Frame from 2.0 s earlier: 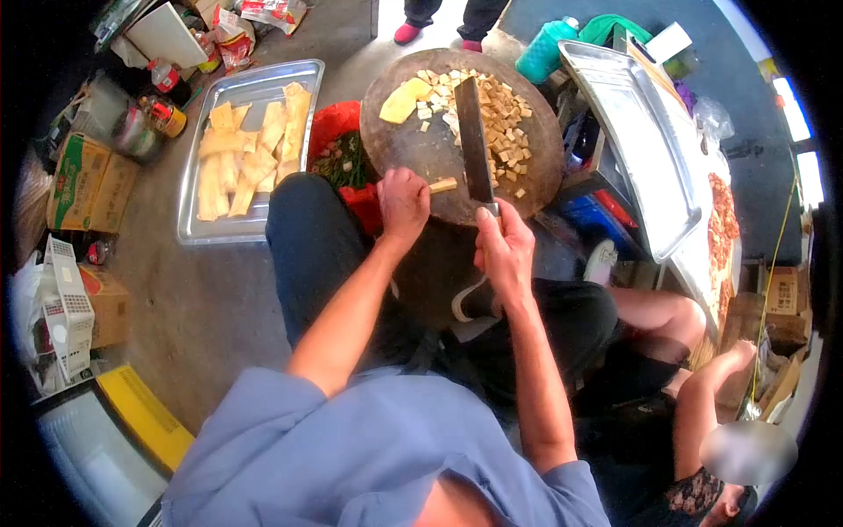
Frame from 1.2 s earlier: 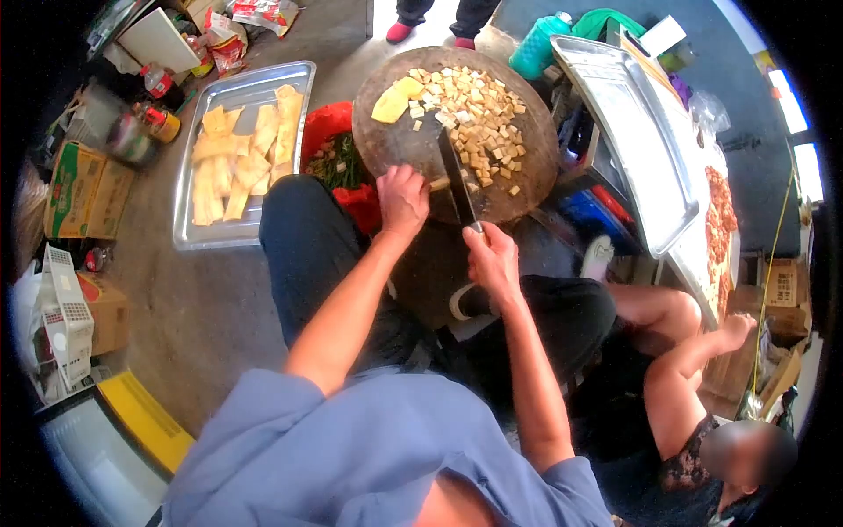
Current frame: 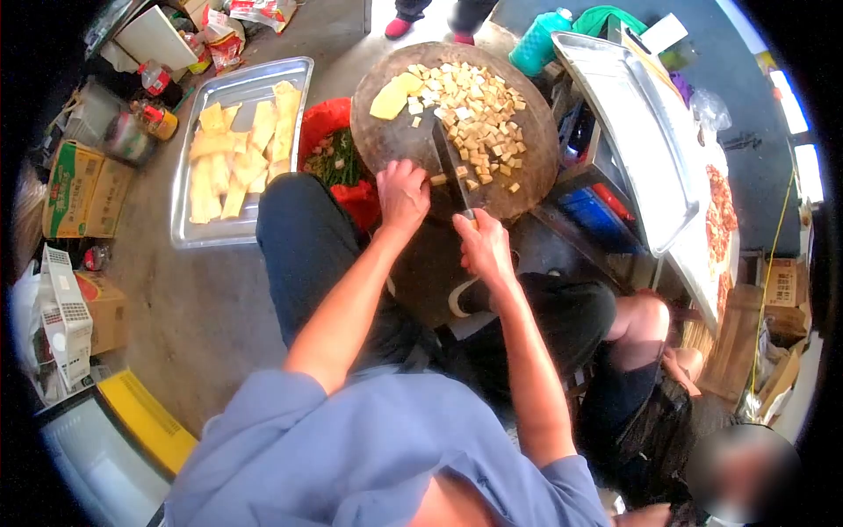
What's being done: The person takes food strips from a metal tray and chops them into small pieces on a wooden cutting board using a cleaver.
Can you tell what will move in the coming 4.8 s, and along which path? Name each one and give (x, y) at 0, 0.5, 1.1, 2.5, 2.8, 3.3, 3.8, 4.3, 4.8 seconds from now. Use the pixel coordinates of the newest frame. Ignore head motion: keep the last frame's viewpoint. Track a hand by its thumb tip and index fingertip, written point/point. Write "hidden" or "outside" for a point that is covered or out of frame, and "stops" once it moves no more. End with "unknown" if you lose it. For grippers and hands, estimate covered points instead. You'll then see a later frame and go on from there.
cleaver with yellow handle: (452, 171) (460, 168) (444, 170) (425, 148) (448, 146) (518, 158) (538, 158) (533, 170) (525, 181)
left hand: (427, 182)/(425, 180) (419, 180)/(418, 177) (423, 181)/(419, 181) (423, 183)/(420, 180) (427, 188)/(426, 183) (477, 146)/(477, 129) (480, 137)/(487, 127) (470, 135)/(471, 130) (446, 136)/(446, 134)
right hand: (458, 218)/(462, 229) (466, 218)/(463, 223) (454, 213)/(457, 227) (437, 190)/(441, 205) (457, 189)/(454, 198) (511, 218)/(513, 210) (523, 207)/(520, 203) (521, 211)/(513, 211) (514, 222)/(503, 219)

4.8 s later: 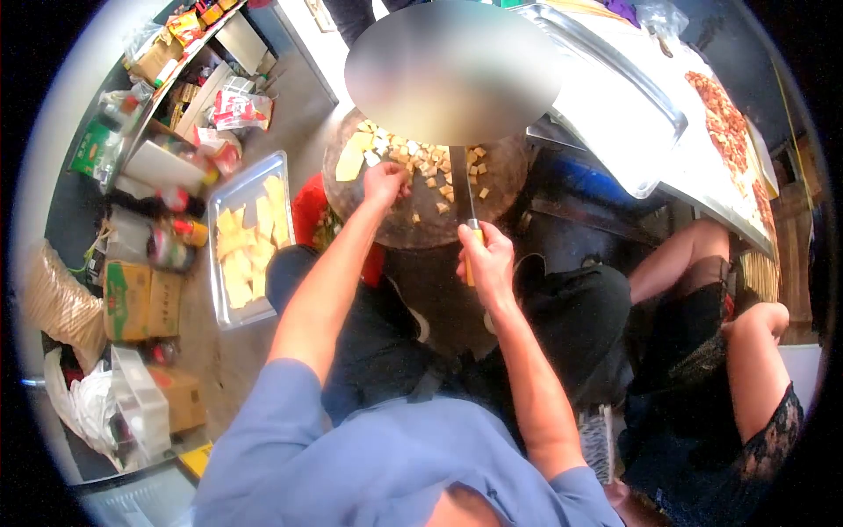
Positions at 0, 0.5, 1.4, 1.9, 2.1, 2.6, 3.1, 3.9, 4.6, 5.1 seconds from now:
cleaver with yellow handle: (462, 184) (463, 190) (456, 194) (477, 187) (483, 187) (451, 200) (412, 223) (407, 212) (419, 204) (400, 214)
short wide yellow food slab: (352, 155) (352, 155) (352, 155) (352, 155) (352, 155) (354, 152) (360, 152) (361, 196) (405, 212) (402, 211)
left hand: (404, 173)/(404, 172) (388, 158)/(406, 163) (426, 206)/(421, 194) (455, 217)/(460, 210) (443, 175)/(446, 166) (349, 172)/(346, 167) (355, 163)/(345, 153) (359, 201)/(353, 195) (390, 208)/(378, 201) (397, 210)/(384, 197)
right hand: (462, 227)/(461, 228) (459, 232)/(460, 233) (454, 238)/(456, 238) (469, 232)/(470, 236) (473, 235)/(473, 238) (450, 248)/(454, 244) (423, 275)/(431, 260) (429, 257)/(432, 255) (429, 250)/(438, 240) (406, 263)/(418, 257)

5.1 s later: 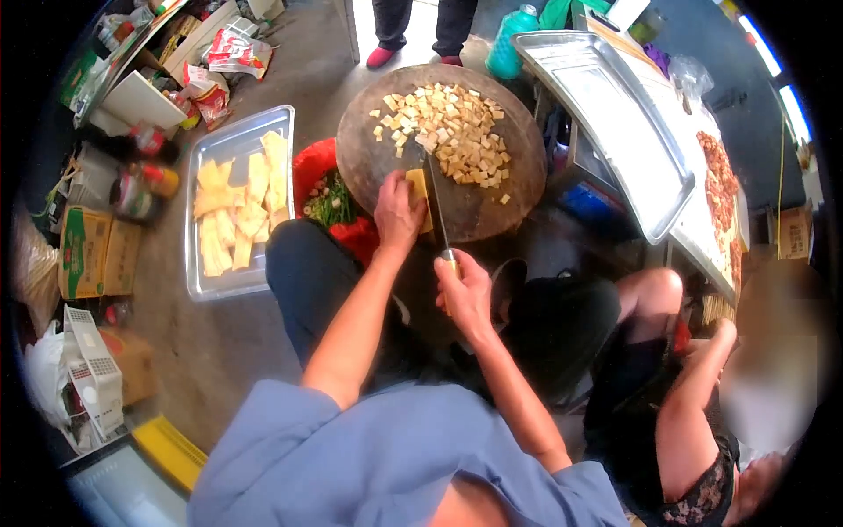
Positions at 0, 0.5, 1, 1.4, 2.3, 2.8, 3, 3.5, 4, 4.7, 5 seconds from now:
cleaver with yellow handle: (435, 208) (435, 218) (436, 210) (434, 204) (434, 203) (433, 200) (432, 189) (438, 179) (439, 178) (443, 194) (439, 166)
short wide yellow food slab: (419, 199) (427, 197) (427, 192) (428, 188) (427, 189) (430, 186) (427, 182) (429, 182) (425, 177) stops
left hand: (421, 200)/(411, 183) (423, 199)/(419, 182) (422, 200)/(420, 188) (423, 201)/(423, 186) (421, 197)/(417, 181) (419, 196)/(421, 176) stops
right hand: (437, 261)/(443, 254) (434, 270)/(443, 260) (437, 265)/(441, 256) (435, 255)/(440, 249) (434, 250)/(436, 250) (433, 249)/(436, 245) (435, 232)/(439, 231) (442, 230)/(443, 237) (445, 222)/(445, 232) (451, 247)/(451, 255) (445, 209)/(445, 218)

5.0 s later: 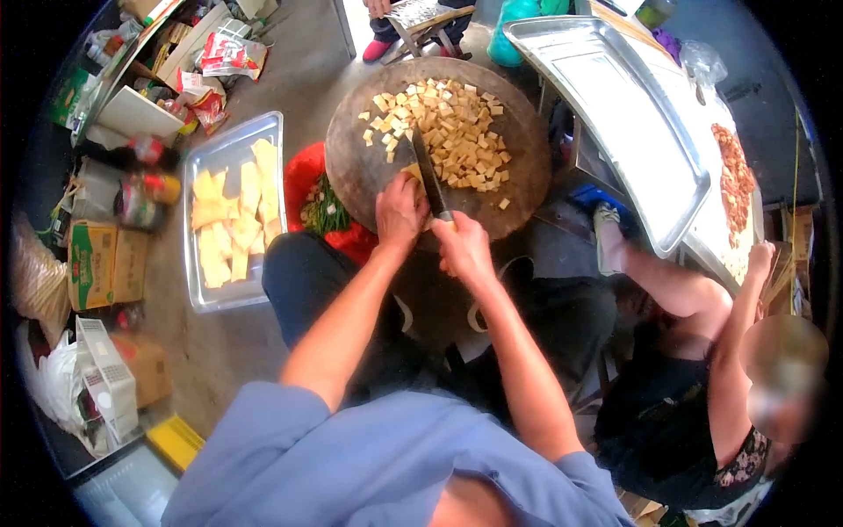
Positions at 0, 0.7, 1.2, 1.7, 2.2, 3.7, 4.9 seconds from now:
cleaver with yellow handle: (428, 174) (431, 202) (421, 213) (422, 211) (422, 206) (423, 191) (439, 195)
short wide yellow food slab: (416, 182) (418, 196) (412, 190) (412, 190) (412, 185) (426, 189) (439, 200)
right hand: (435, 221)/(437, 229) (438, 256)/(443, 250) (429, 271)/(436, 264) (430, 268)/(435, 266) (429, 261)/(434, 259) (420, 236)/(429, 243) (437, 239)/(440, 252)

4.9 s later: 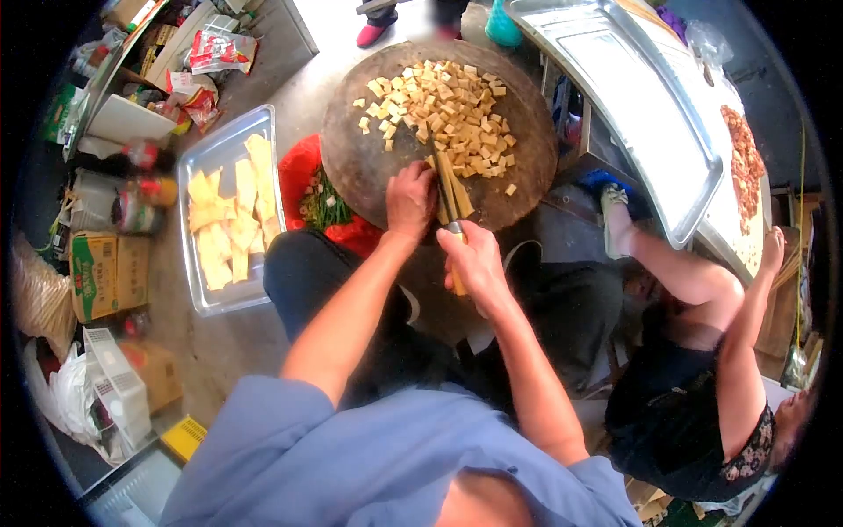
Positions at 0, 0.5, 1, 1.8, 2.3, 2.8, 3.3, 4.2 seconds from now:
cleaver with yellow handle: (443, 184) (432, 155) (448, 206) (444, 189) (431, 157) (452, 200) (447, 186) (433, 183)
short wide yellow food slab: (443, 188) (443, 175) (445, 196) (447, 189) (443, 170) (449, 196) (429, 194) (429, 194)
left hand: (431, 185)/(434, 170) (436, 184)/(438, 169) (432, 189)/(434, 174) (431, 184)/(432, 171) (426, 176)/(428, 165) (432, 185)/(430, 174) (414, 188)/(409, 178) (206, 212)/(211, 191)
right hand: (441, 232)/(446, 246) (436, 202)/(439, 218) (447, 262)/(449, 271) (449, 243)/(454, 254) (436, 206)/(444, 217) (463, 249)/(468, 263) (456, 237)/(459, 239) (445, 236)/(453, 244)

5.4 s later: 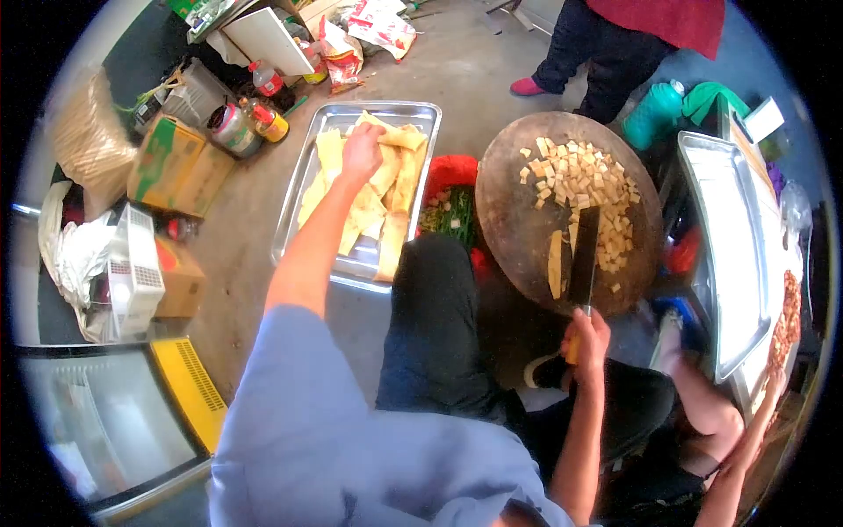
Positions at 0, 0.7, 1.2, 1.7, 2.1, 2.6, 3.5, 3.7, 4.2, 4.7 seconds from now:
pale yellow food strip: (316, 198) (316, 198) (331, 202) (312, 217) (322, 192) (327, 165) stops
small yellow food slab: hidden hidden hidden (347, 230) (347, 230) (347, 230) (346, 229) (349, 217) (356, 200) (376, 162)
left hand: (376, 144)/(383, 133) (362, 201)/(351, 201) (316, 204)/(318, 191) (326, 248)/(324, 248) (355, 178)/(331, 171) (324, 163)/(325, 153) (379, 206)/(367, 190) (363, 191)/(356, 178) (370, 182)/(369, 183) (373, 179)/(374, 173)

